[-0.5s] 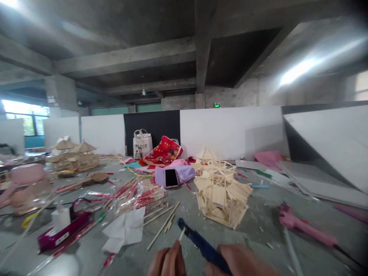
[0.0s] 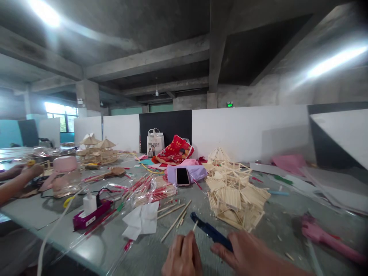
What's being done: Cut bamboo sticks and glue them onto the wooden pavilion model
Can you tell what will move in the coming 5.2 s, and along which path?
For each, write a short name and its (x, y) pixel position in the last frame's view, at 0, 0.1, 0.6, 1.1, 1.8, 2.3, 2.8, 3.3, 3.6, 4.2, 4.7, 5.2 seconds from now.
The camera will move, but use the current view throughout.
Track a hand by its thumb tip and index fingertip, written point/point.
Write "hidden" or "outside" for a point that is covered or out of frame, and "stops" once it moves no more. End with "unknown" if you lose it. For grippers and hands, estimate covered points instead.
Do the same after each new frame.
short bamboo stick: hidden (194, 226) (192, 233) (172, 229) (229, 225) (250, 216) hidden hidden hidden hidden hidden hidden
dark blue cutter: (213, 234) (212, 232) (211, 237) (204, 237) (196, 236) stops

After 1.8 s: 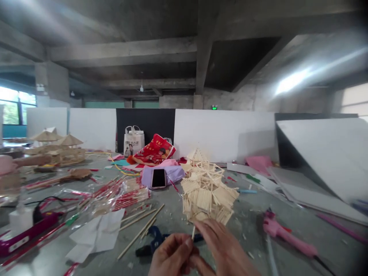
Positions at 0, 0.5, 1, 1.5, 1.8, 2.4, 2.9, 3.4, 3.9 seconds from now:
short bamboo stick: (193, 233) (216, 220) hidden hidden hidden hidden hidden hidden hidden
left hand: (191, 239)/(190, 246) (215, 220)/(212, 227) (205, 228)/(204, 220) (204, 218)/(205, 209) (203, 216)/(204, 210) (205, 215)/(204, 210) (203, 214)/(203, 210) (206, 217)/(204, 210) (205, 216)/(204, 210)
right hand: (201, 254)/(193, 223) (221, 227)/(213, 209) (214, 210)/(210, 199) (216, 208)/(208, 197) (215, 209)/(209, 197) (215, 210)/(209, 198) (216, 209)/(210, 196) (216, 208)/(210, 194) (219, 208)/(211, 194)

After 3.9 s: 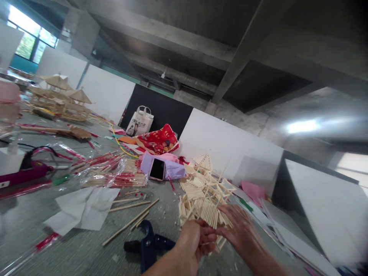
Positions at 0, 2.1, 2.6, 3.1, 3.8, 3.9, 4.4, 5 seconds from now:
pink glue gun: hidden (270, 272) (265, 266) (296, 265) (259, 234) (256, 233) (250, 226) (246, 225)
left hand: (207, 230)/(208, 224) (211, 202)/(208, 204) (204, 203)/(201, 205) (205, 203)/(202, 205) (206, 205)/(202, 209) (206, 205)/(202, 211) (205, 203)/(202, 208) (206, 202)/(202, 207)
right hand: (221, 227)/(217, 209) outside outside (296, 272)/outside (252, 243)/(256, 270) (247, 240)/(252, 267) (240, 232)/(248, 260) (237, 231)/(249, 260)

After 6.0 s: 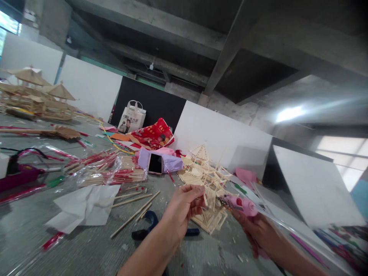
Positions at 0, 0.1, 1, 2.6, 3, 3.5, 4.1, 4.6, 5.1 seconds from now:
short bamboo stick: (205, 200) (205, 200) (205, 200) (210, 207) (217, 217) (217, 221) hidden hidden hidden
pink glue gun: (241, 205) (241, 205) (243, 213) (265, 246) stops
left hand: (206, 188)/(204, 193) (206, 188)/(204, 193) (206, 188)/(204, 192) (212, 195)/(208, 199) (220, 204)/(210, 204) (221, 207)/(209, 202) (214, 220)/(215, 221) (218, 216)/(213, 215) (214, 218)/(213, 213)
right hand: (232, 210)/(250, 243) (233, 211)/(246, 244) (236, 221)/(249, 250) unknown

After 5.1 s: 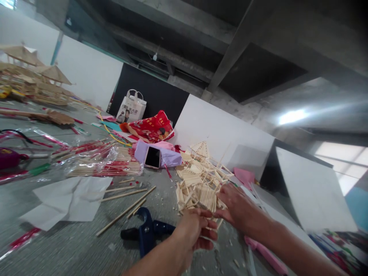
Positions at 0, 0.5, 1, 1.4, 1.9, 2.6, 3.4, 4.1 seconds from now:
right hand: (218, 213)/(218, 204) (216, 212)/(219, 205) (216, 212)/(217, 204) (216, 212)/(217, 206) (218, 213)/(216, 200) (219, 211)/(215, 200) (221, 209)/(218, 208) (230, 199)/(225, 192)

